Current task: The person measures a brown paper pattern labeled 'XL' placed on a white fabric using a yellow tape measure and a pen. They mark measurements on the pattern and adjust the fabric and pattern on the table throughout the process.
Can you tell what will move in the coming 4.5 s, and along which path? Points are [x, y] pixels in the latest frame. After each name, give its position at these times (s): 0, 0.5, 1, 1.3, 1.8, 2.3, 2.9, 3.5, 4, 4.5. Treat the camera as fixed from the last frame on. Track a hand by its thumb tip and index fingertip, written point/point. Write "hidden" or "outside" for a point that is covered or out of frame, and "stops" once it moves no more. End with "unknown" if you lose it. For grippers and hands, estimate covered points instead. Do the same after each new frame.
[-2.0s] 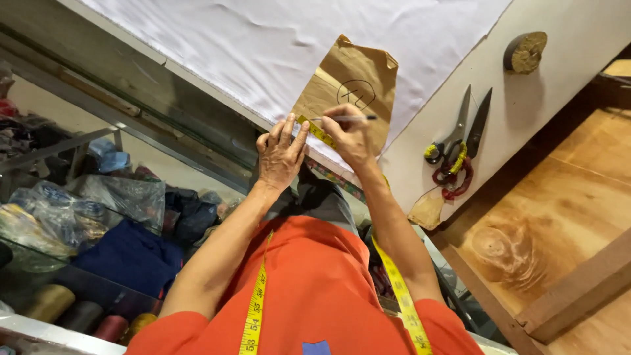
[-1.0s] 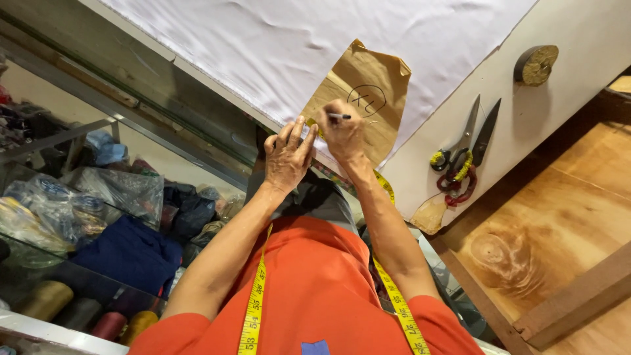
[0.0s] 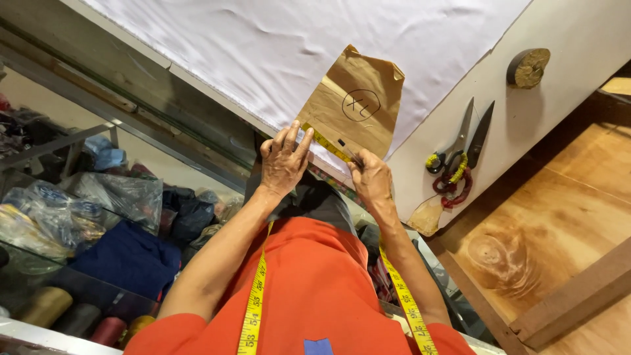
pen with black cap: [350, 151] [354, 148] [349, 140] [349, 139] [346, 136] [347, 135] [347, 136] [348, 135] [347, 135] [397, 202]
yellow tape measure: [330, 145] [330, 139] [322, 132] [322, 131] [319, 131] [319, 130] [318, 131] [318, 132] [318, 131] [391, 293]
right hand: [349, 165]/[355, 165] [348, 163]/[350, 166] [342, 155]/[343, 157] [343, 153]/[344, 153] [341, 151]/[342, 150] [341, 150]/[342, 149] [341, 150]/[343, 150] [341, 151]/[344, 151] [341, 150]/[343, 151] [389, 213]/[395, 209]

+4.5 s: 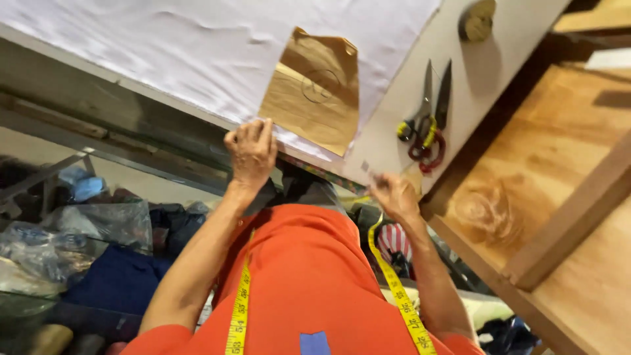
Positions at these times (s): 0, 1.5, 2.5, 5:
brown paper pattern marked XL: [314, 91] [459, 69] stops
white fabric: [217, 49] [217, 49] outside outside
pen with black cap: [375, 176] [476, 133] [292, 129] [393, 23]
yellow tape measure: [386, 266] [201, 219] stops
left hand: [273, 137]/[270, 122] [267, 136]/[273, 132] [273, 105]/[279, 103] unknown
right hand: [368, 187]/[374, 183] [459, 122]/[461, 128] [281, 152]/[302, 120] [387, 35]/[384, 37]

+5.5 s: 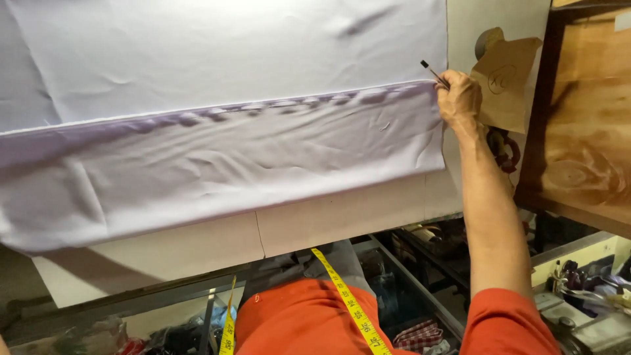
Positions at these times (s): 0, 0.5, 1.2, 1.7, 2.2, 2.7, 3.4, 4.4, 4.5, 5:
brown paper pattern marked XL: [504, 83] [504, 83] [504, 83] [493, 83] [396, 138] [391, 136] [399, 145] stops
white fabric: [232, 110] [250, 94] stops
pen with black cap: [436, 75] [439, 98] [547, 115] [563, 110] [475, 148] [458, 149] [524, 80] [587, 299] [556, 309] [513, 303]
right hand: [438, 85]/[438, 83] [417, 110]/[425, 94] [516, 113]/[544, 122] [525, 115]/[528, 127] [435, 158]/[443, 164] [435, 157]/[439, 156] [503, 87]/[509, 82] [563, 295]/[563, 294] [541, 304]/[541, 303] [498, 305]/[492, 303]

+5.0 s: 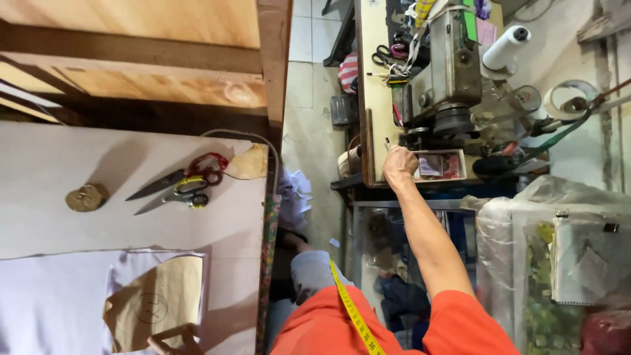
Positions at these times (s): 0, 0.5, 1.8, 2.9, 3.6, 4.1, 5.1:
white fabric: [64, 301] [64, 301] [64, 301] outside outside outside outside
left hand: [175, 317]/[137, 330] [194, 326]/[164, 336] [180, 326]/[138, 344] outside outside outside unknown
right hand: [395, 155]/[394, 160] [320, 208]/[323, 213] [121, 262]/[119, 261] [120, 257]/[116, 254] [113, 263]/[112, 256] [115, 262]/[113, 254] [91, 293]/[76, 283]

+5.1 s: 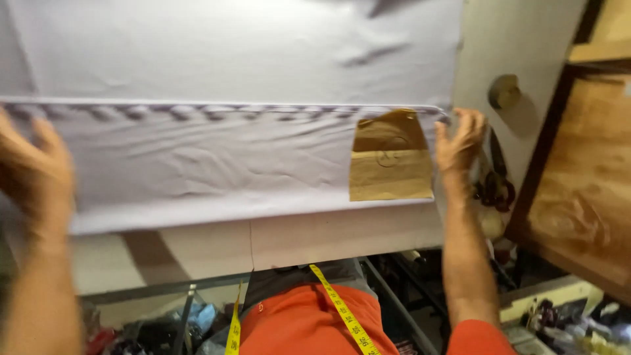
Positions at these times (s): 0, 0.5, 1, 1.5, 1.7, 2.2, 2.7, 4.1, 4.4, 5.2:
right hand: [436, 126]/[452, 114] [358, 189]/[382, 160] [359, 193]/[382, 169] [363, 202]/[387, 176] [363, 204]/[384, 177] [410, 148]/[423, 138] [410, 135]/[417, 122] [424, 133]/[420, 132] [424, 134]/[421, 135] [418, 126]/[416, 125]

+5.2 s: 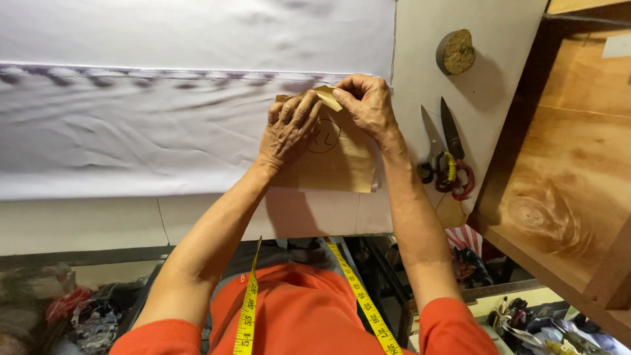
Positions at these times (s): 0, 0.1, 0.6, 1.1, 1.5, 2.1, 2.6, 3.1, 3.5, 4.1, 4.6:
left hand: [316, 117]/[320, 101] [316, 117]/[320, 101] [315, 117]/[319, 100] [317, 121]/[314, 110] [317, 120]/[319, 101] [315, 121]/[319, 97] [316, 121]/[321, 96] [316, 123]/[321, 95] [305, 119]/[320, 91] stops
right hand: [333, 91]/[332, 91] [332, 87]/[332, 90] [336, 92]/[330, 88] [333, 80]/[334, 90] [339, 97]/[332, 91] [328, 85]/[331, 92] [332, 88]/[335, 95] [331, 83]/[330, 90] [344, 98]/[329, 85] [332, 83]/[332, 86] [333, 77]/[344, 84]

